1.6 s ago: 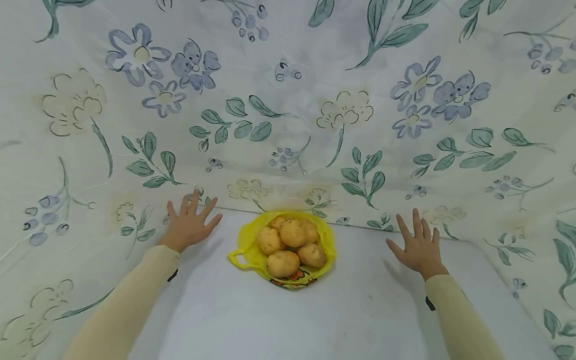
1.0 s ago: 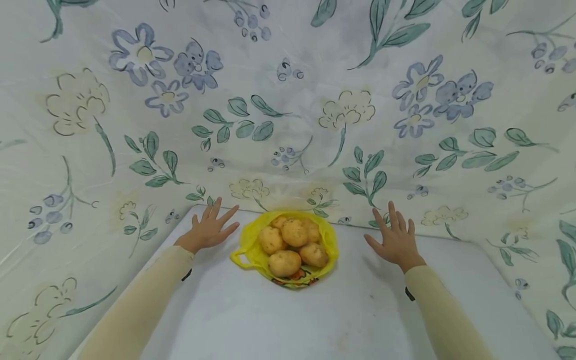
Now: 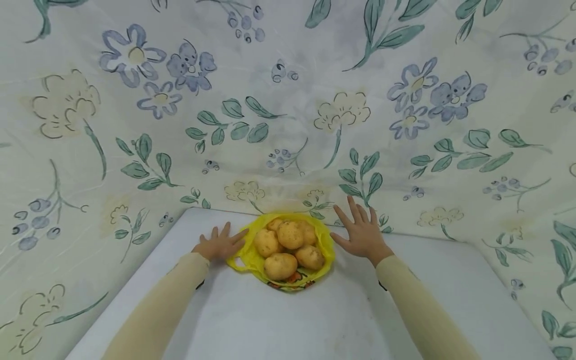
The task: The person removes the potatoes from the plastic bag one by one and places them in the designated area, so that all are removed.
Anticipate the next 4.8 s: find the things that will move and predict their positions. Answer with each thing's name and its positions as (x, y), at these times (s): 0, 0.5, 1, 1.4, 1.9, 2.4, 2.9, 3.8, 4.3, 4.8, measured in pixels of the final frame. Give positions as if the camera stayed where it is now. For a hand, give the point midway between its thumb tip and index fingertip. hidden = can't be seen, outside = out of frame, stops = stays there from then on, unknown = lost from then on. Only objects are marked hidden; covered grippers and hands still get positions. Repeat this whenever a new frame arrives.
yellow potato: (290, 235) (290, 235) (290, 235) (290, 235) (290, 235) (287, 235) (287, 234) (300, 223) (318, 220) (334, 222)
right hand: (318, 220) (294, 215) (277, 223) (272, 227) (265, 231) (263, 232) (264, 230) (279, 220) (297, 217) (313, 219)

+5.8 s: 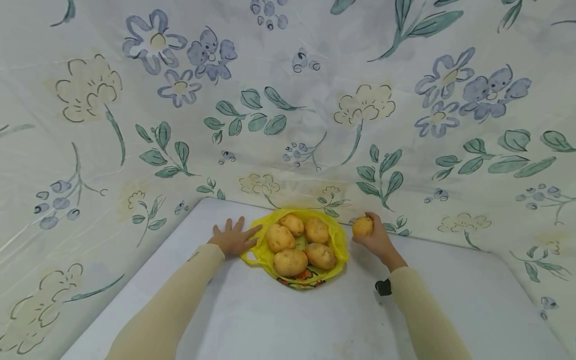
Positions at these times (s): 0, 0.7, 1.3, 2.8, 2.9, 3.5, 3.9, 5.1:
yellow potato: (363, 227) (359, 236) (360, 238) (361, 237) stops

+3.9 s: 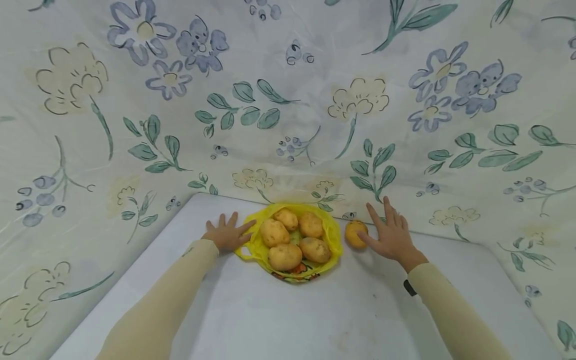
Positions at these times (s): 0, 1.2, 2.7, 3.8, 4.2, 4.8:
right hand: (348, 218) (341, 227) (299, 231) (260, 249) (253, 258) unknown

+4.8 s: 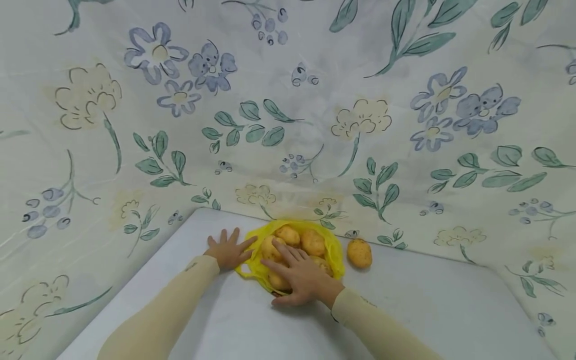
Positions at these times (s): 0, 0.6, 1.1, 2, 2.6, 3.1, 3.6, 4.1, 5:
yellow potato: (282, 278) (282, 278) (282, 278) (283, 280) (281, 281) (276, 280) (279, 272) (286, 260) (314, 244)

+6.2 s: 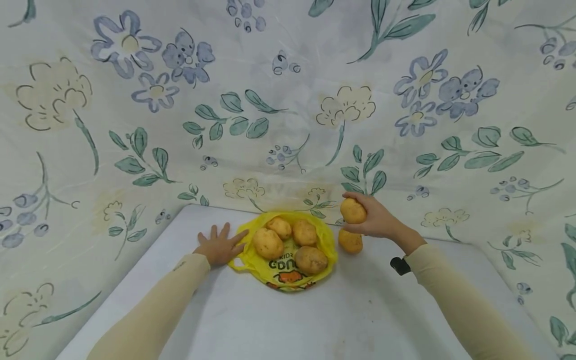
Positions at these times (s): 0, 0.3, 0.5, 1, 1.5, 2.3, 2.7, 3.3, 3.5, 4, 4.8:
yellow potato: (354, 211) (366, 209) (372, 210) (382, 213) (384, 214) (388, 220) (382, 228) (378, 238) stops
right hand: (327, 210) (341, 208) (347, 208) (357, 211) (362, 213) (366, 217) (364, 225) (361, 234) stops

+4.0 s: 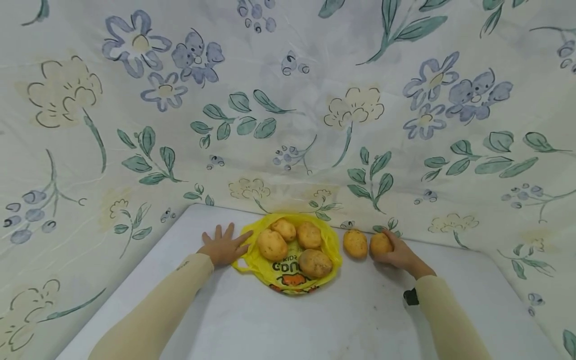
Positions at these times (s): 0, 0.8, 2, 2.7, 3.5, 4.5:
right hand: (362, 241) (365, 242) (391, 236) (387, 230) (368, 228) (319, 233)

